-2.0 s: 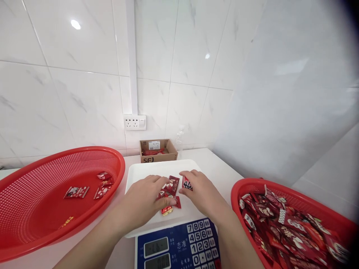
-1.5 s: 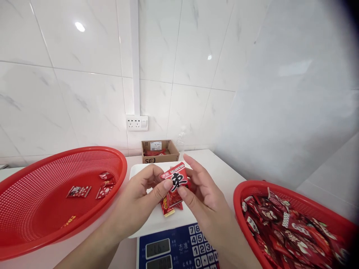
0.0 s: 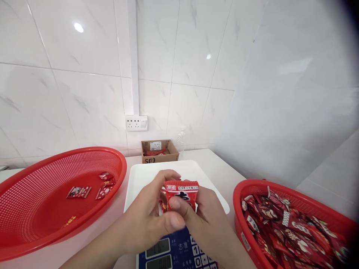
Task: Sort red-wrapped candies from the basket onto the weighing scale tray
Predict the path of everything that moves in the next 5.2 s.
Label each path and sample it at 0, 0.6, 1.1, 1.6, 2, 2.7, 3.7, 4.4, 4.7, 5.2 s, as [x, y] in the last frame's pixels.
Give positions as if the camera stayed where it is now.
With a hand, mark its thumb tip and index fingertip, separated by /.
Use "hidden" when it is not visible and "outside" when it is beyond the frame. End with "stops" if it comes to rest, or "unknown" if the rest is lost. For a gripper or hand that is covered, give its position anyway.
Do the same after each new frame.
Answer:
red candy packet with large black character: [182, 197] [181, 206] [181, 206] [181, 204] [178, 192] [176, 189] [179, 191] [179, 193] [177, 194] [175, 196]
left hand: [183, 214]/[186, 189] [209, 249]/[201, 226] [211, 247]/[203, 227] [208, 238]/[200, 231] [183, 195]/[184, 192] [171, 183]/[174, 195] [176, 181]/[187, 189] [176, 183]/[193, 183] [178, 183]/[191, 184] [181, 188]/[191, 191]
right hand: [165, 198]/[171, 212] [164, 206]/[172, 217] [165, 203]/[168, 215] [165, 200]/[172, 213] [180, 184]/[169, 207] [166, 195]/[169, 206] [175, 185]/[163, 194] [175, 187]/[166, 201] [176, 188]/[161, 198] [176, 189]/[163, 203]

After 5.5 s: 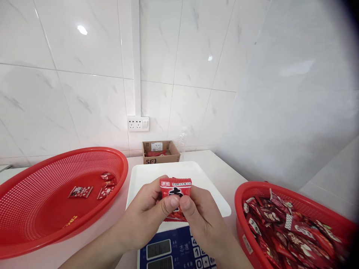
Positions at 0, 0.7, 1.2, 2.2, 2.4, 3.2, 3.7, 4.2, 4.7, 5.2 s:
red candy packet with large black character: [176, 198] [180, 194] [180, 195] [182, 193] [182, 192] [183, 194] [183, 194] [183, 193] [180, 190] [179, 194]
left hand: [182, 193]/[187, 200] [188, 196]/[191, 207] [191, 198]/[179, 215] [179, 186]/[188, 202] [180, 186]/[182, 206] [176, 184]/[190, 203] [175, 183]/[187, 207] [175, 182]/[186, 207] [175, 182]/[184, 194] [178, 188]/[181, 198]
right hand: [178, 192]/[165, 206] [183, 184]/[173, 206] [182, 187]/[168, 206] [181, 186]/[168, 197] [171, 194]/[168, 198] [176, 196]/[169, 201] [174, 194]/[174, 210] [171, 195]/[169, 207] [173, 189]/[166, 198] [179, 189]/[165, 200]

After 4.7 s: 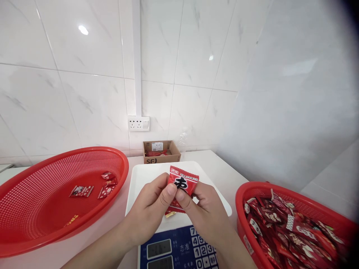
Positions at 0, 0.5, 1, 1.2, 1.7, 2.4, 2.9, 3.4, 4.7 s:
red candy packet with large black character: [181, 189] [180, 193] [180, 197] [180, 196] [180, 196] [179, 195] [179, 194] [178, 194] [177, 190]
left hand: [176, 181]/[185, 193] [179, 187]/[182, 197] [177, 192]/[187, 203] [178, 189]/[189, 199] [188, 196]/[195, 195] [188, 194]/[191, 206] [190, 196]/[191, 203] [191, 196]/[188, 202] [177, 180]/[191, 191]
right hand: [174, 188]/[167, 197] [180, 188]/[166, 199] [179, 195]/[163, 201] [179, 192]/[167, 207] [185, 185]/[175, 207] [184, 186]/[176, 211] [187, 186]/[170, 207] [184, 185]/[168, 204] [177, 184]/[175, 200]

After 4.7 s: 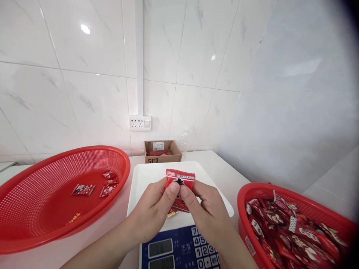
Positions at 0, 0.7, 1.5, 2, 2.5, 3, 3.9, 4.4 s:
red candy packet with large black character: [179, 190] [181, 196] [179, 197] [183, 198] [184, 200] [184, 198] [181, 198] [184, 197]
left hand: [180, 179]/[193, 191] [180, 180]/[191, 193] [180, 182]/[190, 195] [182, 184]/[197, 193] [181, 184]/[199, 191] [183, 182]/[196, 187] [183, 182]/[179, 197] [181, 181]/[178, 200]
right hand: [180, 183]/[177, 200] [181, 188]/[185, 210] [175, 193]/[176, 208] [179, 190]/[183, 213] [183, 187]/[185, 214] [183, 186]/[191, 210] [181, 184]/[183, 203] [181, 182]/[186, 206]

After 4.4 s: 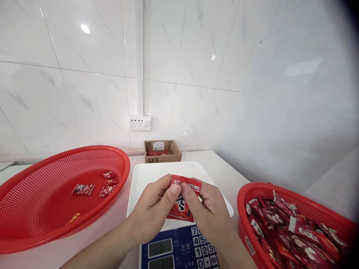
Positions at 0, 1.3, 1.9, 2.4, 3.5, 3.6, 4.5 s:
red candy packet with large black character: [183, 197] [179, 188] [180, 189] [180, 192] [182, 187] [183, 187] [182, 191]
left hand: [181, 181]/[178, 200] [179, 180]/[184, 183] [180, 182]/[183, 183] [181, 188]/[182, 189] [184, 184]/[184, 183] [184, 185]/[185, 184] [184, 188]/[186, 191]
right hand: [181, 182]/[185, 206] [180, 185]/[178, 198] [181, 186]/[179, 199] [181, 190]/[177, 200] [186, 188]/[179, 192] [186, 189]/[180, 193] [184, 192]/[184, 203]

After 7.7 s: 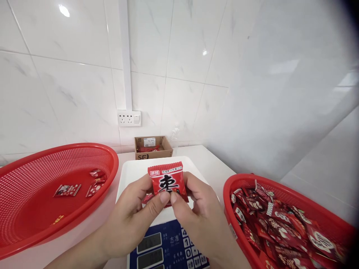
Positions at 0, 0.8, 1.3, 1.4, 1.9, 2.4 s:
red candy packet with large black character: [168, 183] [166, 180] [163, 183] [166, 182] [174, 179] [175, 181]
left hand: [169, 191]/[180, 182] [173, 191]/[178, 184] [167, 189]/[170, 187] [170, 190]/[174, 189] [164, 181]/[168, 195] [164, 185]/[158, 203]
right hand: [169, 194]/[168, 196] [175, 182]/[175, 200] [171, 185]/[172, 205] [174, 182]/[176, 204] [164, 192]/[159, 181] [167, 189]/[157, 184]

